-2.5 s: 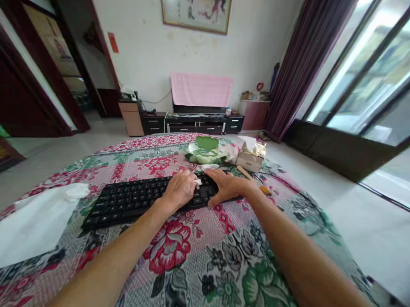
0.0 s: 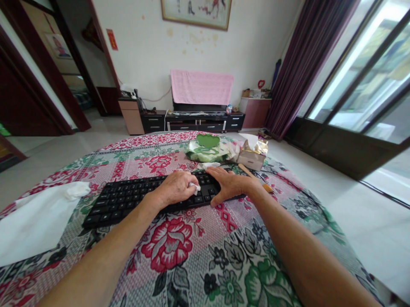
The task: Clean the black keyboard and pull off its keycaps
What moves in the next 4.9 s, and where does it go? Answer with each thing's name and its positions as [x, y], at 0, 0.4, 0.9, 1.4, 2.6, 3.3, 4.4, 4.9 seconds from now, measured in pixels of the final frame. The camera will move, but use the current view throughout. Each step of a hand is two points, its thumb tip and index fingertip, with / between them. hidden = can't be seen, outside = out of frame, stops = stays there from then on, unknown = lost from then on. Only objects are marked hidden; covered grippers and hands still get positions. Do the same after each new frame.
small crumpled white wipe: [195, 187] [195, 183] [191, 182] [180, 182] [175, 182] [169, 184] [156, 183] [161, 184]
left hand: [193, 187]/[197, 188] [191, 181]/[195, 182] [188, 179]/[192, 181] [176, 182]/[180, 182] [172, 184]/[175, 185] [164, 184]/[168, 185] [151, 183]/[159, 183] [156, 184]/[163, 184]

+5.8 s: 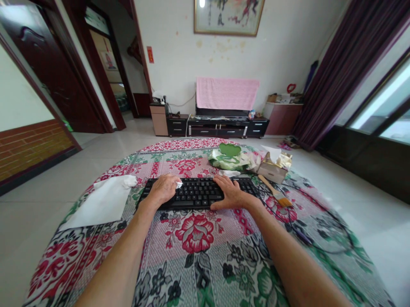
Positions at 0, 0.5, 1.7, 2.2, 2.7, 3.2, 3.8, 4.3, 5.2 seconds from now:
small crumpled white wipe: [179, 184] [170, 184] [180, 178] [170, 181] [179, 180] [194, 181] [205, 180] [205, 179] [210, 177]
left hand: [174, 183]/[179, 183] [167, 182]/[172, 184] [159, 183]/[162, 177] [159, 183]/[163, 180] [160, 183]/[164, 177] [164, 183]/[167, 179] [164, 183]/[167, 178] [165, 183]/[168, 178] [168, 183]/[172, 179]

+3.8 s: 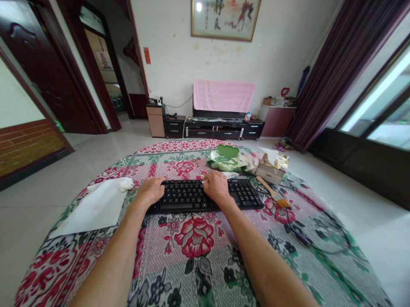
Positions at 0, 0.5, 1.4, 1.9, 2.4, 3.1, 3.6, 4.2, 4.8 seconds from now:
small crumpled white wipe: [204, 182] [204, 181] [209, 178] [212, 179] [224, 176] [235, 176] [235, 176] [238, 173] [235, 179]
left hand: [162, 185]/[165, 180] [163, 185]/[166, 180] [166, 186]/[170, 181] [180, 186]/[179, 183] stops
right hand: [207, 181]/[205, 180] [207, 180]/[205, 180] [212, 179]/[209, 177] [216, 179]/[212, 177] [226, 177]/[222, 175] [236, 175]/[233, 174] [236, 176]/[232, 175] [241, 174]/[236, 173] [236, 178]/[232, 177]

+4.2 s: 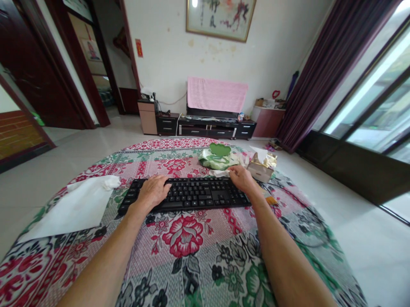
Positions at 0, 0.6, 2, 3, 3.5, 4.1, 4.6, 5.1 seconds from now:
small crumpled white wipe: [229, 171] [226, 177] [230, 176] [219, 191] [226, 199] [219, 202] [239, 202] [252, 201]
right hand: [232, 172]/[227, 171] [227, 177]/[223, 175] [234, 177]/[230, 176] [223, 192]/[218, 193] [229, 198]/[224, 200] [224, 202]/[218, 203] [244, 203]/[239, 204] [256, 202]/[253, 204]

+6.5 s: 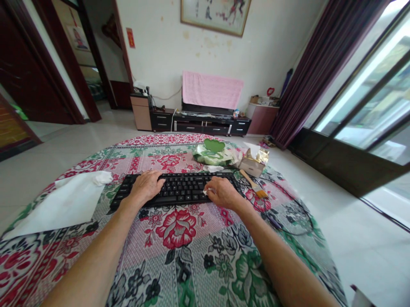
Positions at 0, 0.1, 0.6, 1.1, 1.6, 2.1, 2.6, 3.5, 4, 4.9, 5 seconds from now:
small crumpled white wipe: [206, 192] [203, 190] [199, 192] [204, 184] [191, 184] [195, 181] [189, 175] [193, 170] [194, 170] [176, 174] [177, 174]
right hand: [208, 191]/[204, 192] [206, 191]/[202, 191] [202, 193]/[198, 192] [207, 185]/[204, 185] [195, 185]/[190, 184] [199, 182]/[195, 182] [193, 175]/[190, 174] [197, 171]/[194, 168] [197, 170]/[197, 169] [179, 174]/[177, 173] [180, 174]/[179, 173]

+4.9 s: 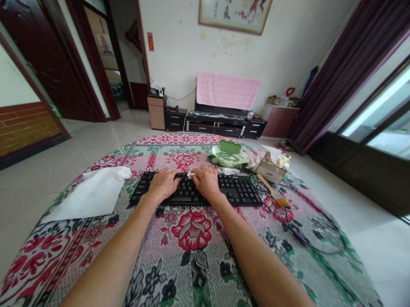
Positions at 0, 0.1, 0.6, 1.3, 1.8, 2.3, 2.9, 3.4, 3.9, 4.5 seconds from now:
small crumpled white wipe: [191, 175] [192, 174] [190, 169] [192, 172] [187, 173] [186, 171] [183, 173] [175, 172] [164, 171] [157, 169]
left hand: [179, 179]/[178, 177] [179, 179]/[178, 178] [192, 173]/[191, 167] [190, 172]/[195, 173] [183, 172]/[189, 173] [180, 171]/[186, 171] [178, 172]/[184, 173] [171, 171]/[175, 171] [161, 170]/[165, 170] [154, 169]/[157, 168]
right hand: [195, 174]/[192, 173] [195, 175]/[194, 174] [193, 173]/[190, 171] [209, 175]/[206, 176] [210, 176]/[206, 175] [208, 178]/[202, 179] stops

